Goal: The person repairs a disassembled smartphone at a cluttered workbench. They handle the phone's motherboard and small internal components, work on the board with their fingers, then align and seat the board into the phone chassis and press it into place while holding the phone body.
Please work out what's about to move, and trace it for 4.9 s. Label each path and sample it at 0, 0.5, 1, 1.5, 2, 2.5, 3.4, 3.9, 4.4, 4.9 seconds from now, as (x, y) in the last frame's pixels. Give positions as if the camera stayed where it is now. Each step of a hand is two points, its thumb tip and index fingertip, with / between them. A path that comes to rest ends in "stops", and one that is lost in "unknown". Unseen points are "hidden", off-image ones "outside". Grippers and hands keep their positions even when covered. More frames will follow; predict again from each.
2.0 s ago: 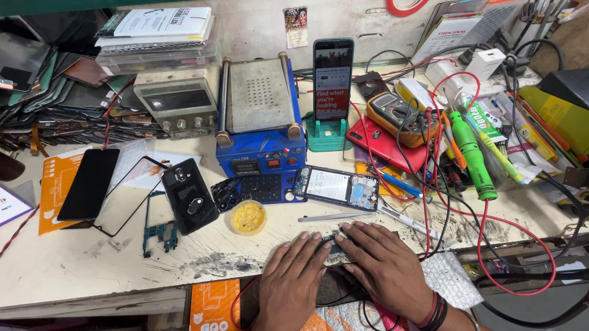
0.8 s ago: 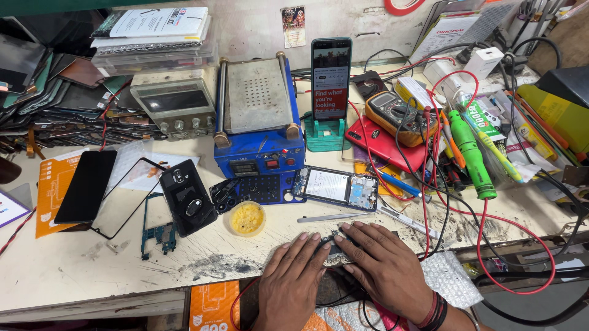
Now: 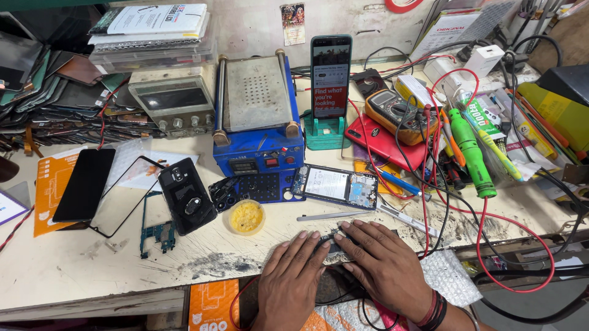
small blue phone motherboard: (330, 243) (330, 243) (334, 247) (335, 249) (340, 251) (339, 256) (346, 286) outside stops
left hand: (322, 268)/(325, 244) (322, 268)/(325, 244) (321, 270)/(325, 246) (323, 273)/(324, 247) (331, 282)/(329, 257) (326, 283)/(334, 269) (339, 291)/(339, 276) (370, 325)/(375, 317) (363, 320)/(363, 316) (372, 325)/(377, 313)
right hand: (346, 265)/(338, 234) (346, 266)/(338, 234) (348, 268)/(341, 232) (350, 274)/(343, 238) (371, 281)/(366, 251) (367, 277)/(356, 263) (390, 234)/(391, 213) (378, 207)/(372, 155) (383, 210)/(374, 165) (380, 215)/(372, 165)

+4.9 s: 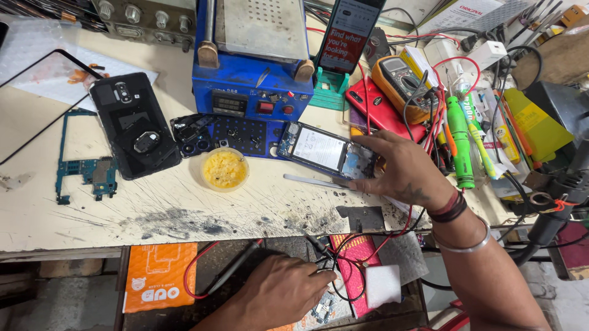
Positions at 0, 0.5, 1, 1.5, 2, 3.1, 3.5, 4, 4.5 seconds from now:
small blue phone motherboard: (323, 305) (324, 306) (321, 304) (319, 303) (317, 301) (317, 301) (317, 301) (309, 308) (320, 240)
open phone chassis with white battery: (328, 152) (341, 175) (363, 278) (324, 246) (318, 240) (342, 176) (339, 171) stops
round tub of yellow flux: (225, 169) (225, 169) (225, 169) (225, 169) (225, 169) (193, 173) stops
left hand: (322, 290)/(328, 279) (327, 288)/(330, 279) (297, 245)/(331, 270) (316, 265)/(325, 233) (310, 260)/(299, 227) (199, 200)/(193, 191) (202, 205)/(181, 183) (284, 251)/(292, 242) (302, 256)/(296, 219)
right hand: (352, 188)/(355, 135) (377, 209)/(383, 153) (417, 284)/(396, 221) (385, 243)/(380, 206) (333, 288)/(330, 282) (362, 197)/(370, 182) (367, 224)/(381, 216) outside/(311, 300) (322, 258)/(318, 244)

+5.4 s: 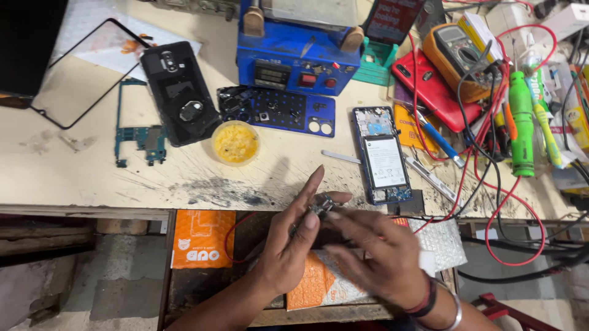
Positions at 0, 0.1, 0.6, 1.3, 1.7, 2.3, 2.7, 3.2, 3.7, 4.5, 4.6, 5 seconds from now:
small blue phone motherboard: (321, 209) (319, 205) (318, 211) (320, 210) (317, 205) (316, 215) (316, 219) (316, 219) (314, 219) (318, 228) stops
small square camera module: (264, 117) (264, 117) (264, 117) (306, 134) (333, 145) (336, 213) (333, 213) hidden hidden hidden hidden hidden
left hand: (314, 218)/(319, 169) (310, 209)/(322, 172) (325, 212)/(338, 189) (324, 213)/(335, 187) (318, 206)/(327, 194) (318, 220)/(322, 202) (321, 225)/(325, 206) (323, 222)/(326, 211) (320, 223)/(323, 211) (322, 234)/(324, 218) stops
right hand: (333, 242)/(341, 212) (350, 220)/(357, 196) (289, 126)/(285, 114) (277, 123)/(280, 114) (339, 154)/(348, 144) (349, 226)/(343, 216) (345, 227)/(337, 212) (345, 227)/(336, 213) (335, 228)/(340, 209) (332, 234)/(330, 216) (333, 233)/(331, 215) (336, 233)/(335, 215)

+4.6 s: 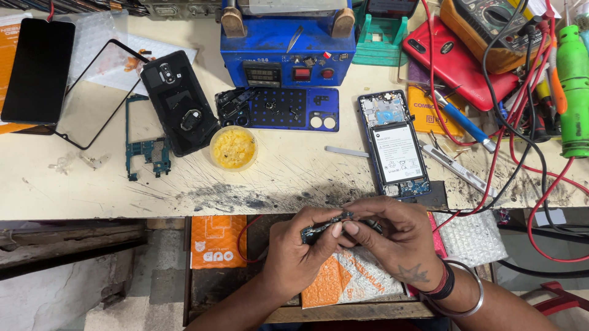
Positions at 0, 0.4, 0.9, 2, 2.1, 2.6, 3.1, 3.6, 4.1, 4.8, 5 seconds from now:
small blue phone motherboard: (330, 225) (332, 225) (330, 226) (322, 232) (323, 232) (322, 222) (333, 215) (330, 200) (329, 197) (343, 212) (329, 205)
tiny black camera module: (294, 112) (294, 112) (294, 112) (294, 112) (294, 112) (294, 112) (294, 112) (303, 109) (347, 190) (357, 203) (358, 205)
left hand: (340, 231)/(342, 213) (342, 232)/(341, 211) (341, 231)/(340, 211) (332, 234)/(331, 221) (332, 235)/(331, 222) (334, 222)/(336, 199) (344, 210)/(354, 193) (332, 198)/(344, 174) (330, 203)/(338, 167) (351, 233)/(343, 176) (342, 223)/(330, 180)
right hand: (351, 228)/(348, 210) (354, 227)/(353, 209) (352, 228)/(350, 209) (352, 236)/(350, 217) (351, 236)/(350, 217) (360, 221)/(357, 200) (330, 119)/(330, 106) (311, 109)/(312, 100) (364, 182)/(361, 174) (367, 206)/(364, 199) (368, 205)/(365, 197)

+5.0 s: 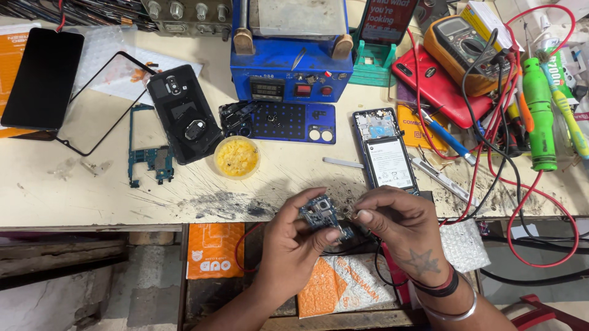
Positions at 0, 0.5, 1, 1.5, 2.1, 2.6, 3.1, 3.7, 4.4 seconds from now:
small blue phone motherboard: (324, 216) (323, 219) (330, 230) (332, 229) (332, 227) (328, 227) (317, 223) (312, 219) (310, 213)
tiny black camera module: (353, 214) (341, 218) (345, 226) (345, 226) (344, 223) (342, 221) (335, 221) hidden hidden
left hand: (337, 233)/(324, 191) (331, 226)/(323, 201) (339, 235)/(333, 215) (337, 233)/(334, 218) (336, 233)/(334, 216) (338, 233)/(333, 213) (328, 228)/(320, 208) (322, 225)/(314, 205) (319, 221)/(315, 202)
right hand: (361, 216)/(358, 208) (350, 223)/(351, 216) (352, 228)/(358, 223) (353, 226)/(358, 220) (352, 225)/(360, 219) (347, 227)/(355, 219) (338, 228)/(345, 221) (333, 224)/(338, 216) (331, 220)/(335, 210)

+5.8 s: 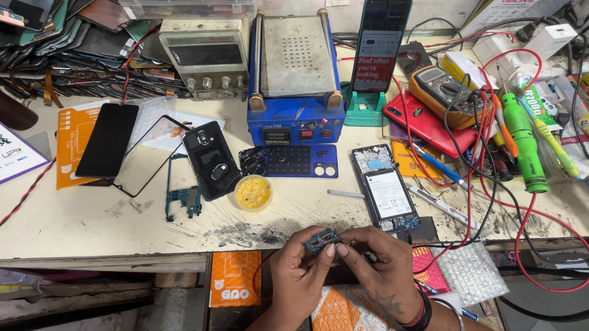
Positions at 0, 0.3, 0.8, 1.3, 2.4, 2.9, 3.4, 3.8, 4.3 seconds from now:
small blue phone motherboard: (322, 242) (322, 242) (331, 246) (332, 253) (341, 261) (342, 261) (338, 261) (327, 261) (323, 258)
left hand: (332, 247)/(327, 228) (331, 248)/(323, 228) (338, 253)/(329, 228) (338, 257)/(333, 237) (337, 264)/(336, 253) (340, 264)/(337, 254) (339, 266)/(333, 252) (333, 264)/(323, 250) (330, 262)/(321, 248)
right hand: (340, 247)/(343, 238) (344, 248)/(345, 241) (349, 248)/(351, 240) (351, 251)/(354, 243) (354, 258)/(356, 250) (352, 260)/(356, 250) (348, 263)/(352, 251) (346, 264)/(347, 254) (340, 267)/(343, 254)

